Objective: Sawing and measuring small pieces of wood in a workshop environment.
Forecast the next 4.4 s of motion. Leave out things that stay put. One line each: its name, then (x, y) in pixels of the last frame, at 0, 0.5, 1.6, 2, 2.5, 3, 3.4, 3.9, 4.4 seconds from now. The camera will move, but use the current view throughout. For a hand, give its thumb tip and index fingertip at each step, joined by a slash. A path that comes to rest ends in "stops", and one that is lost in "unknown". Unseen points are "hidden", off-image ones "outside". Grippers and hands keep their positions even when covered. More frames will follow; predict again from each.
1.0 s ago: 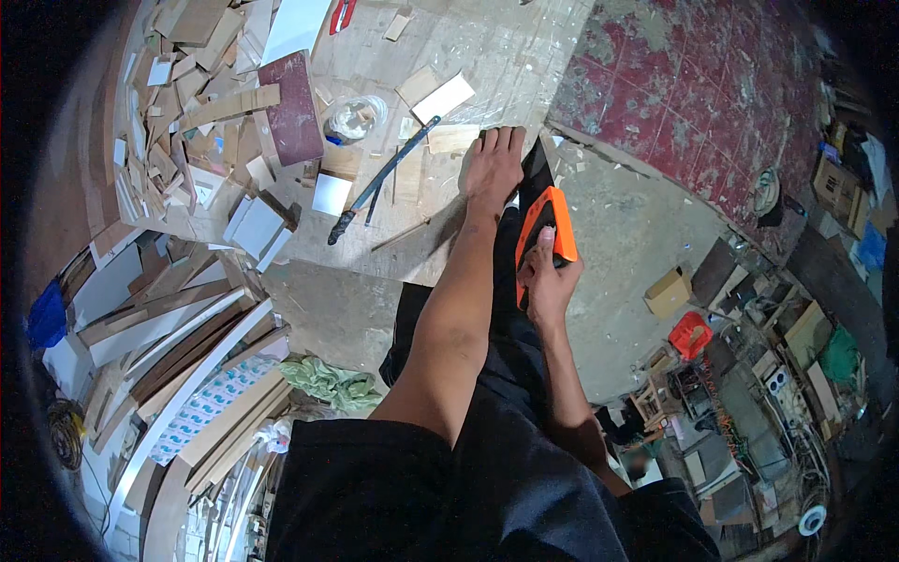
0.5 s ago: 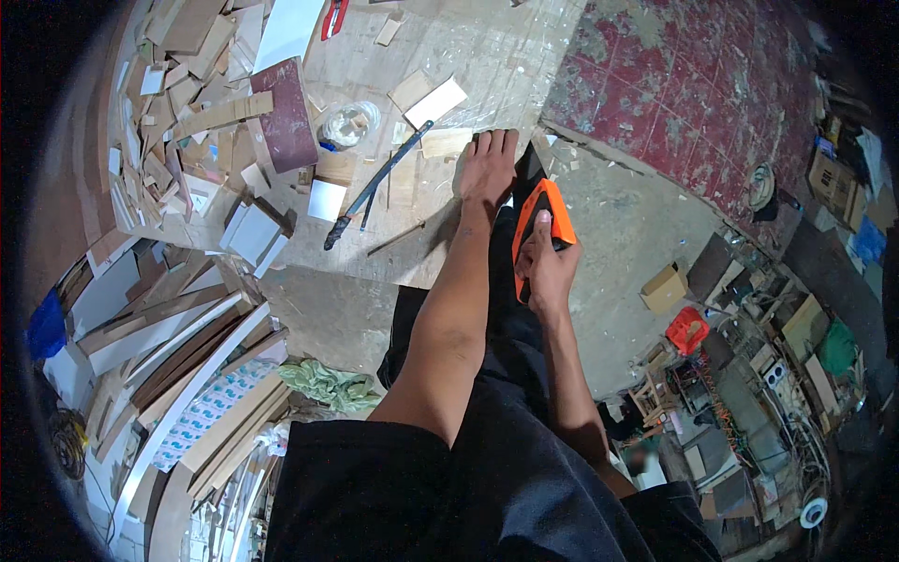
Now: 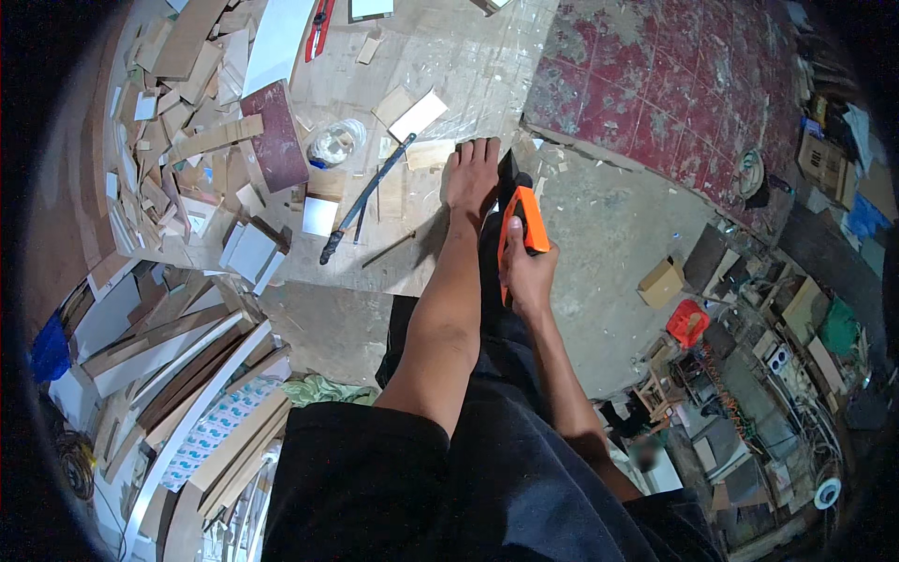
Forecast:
right hand: (512, 221)/(508, 248) (554, 199)/(553, 231) (522, 204)/(522, 228) (527, 213)/(523, 240) (529, 209)/(524, 232) (534, 207)/(530, 233) (524, 213)/(518, 238) (528, 224)/(521, 252) (529, 212)/(522, 235)

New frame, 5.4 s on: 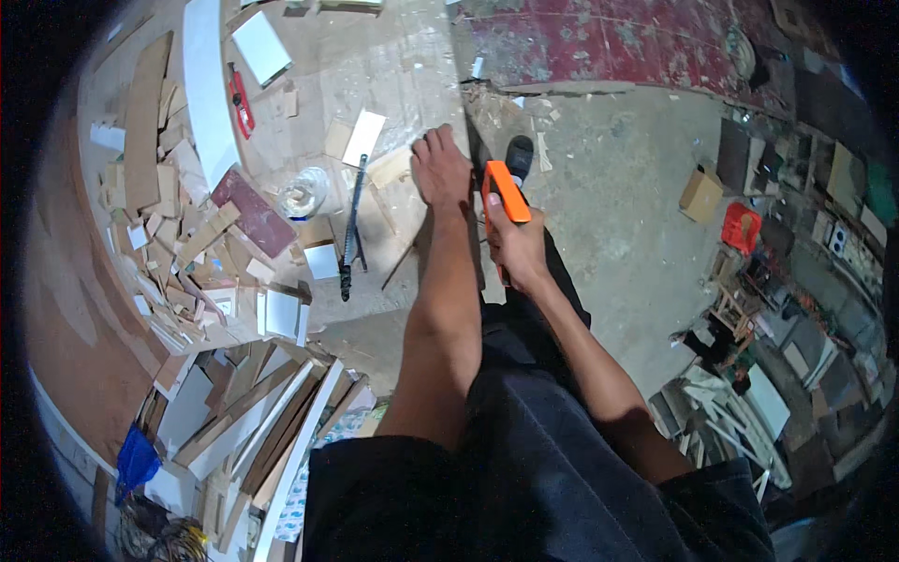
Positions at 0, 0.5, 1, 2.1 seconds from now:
hand saw with orange handle: (497, 185) (501, 204) (489, 183) (498, 209)
right hand: (490, 200)/(491, 230) (477, 244)/(503, 252) (485, 226)/(492, 231) (491, 254)/(505, 259)

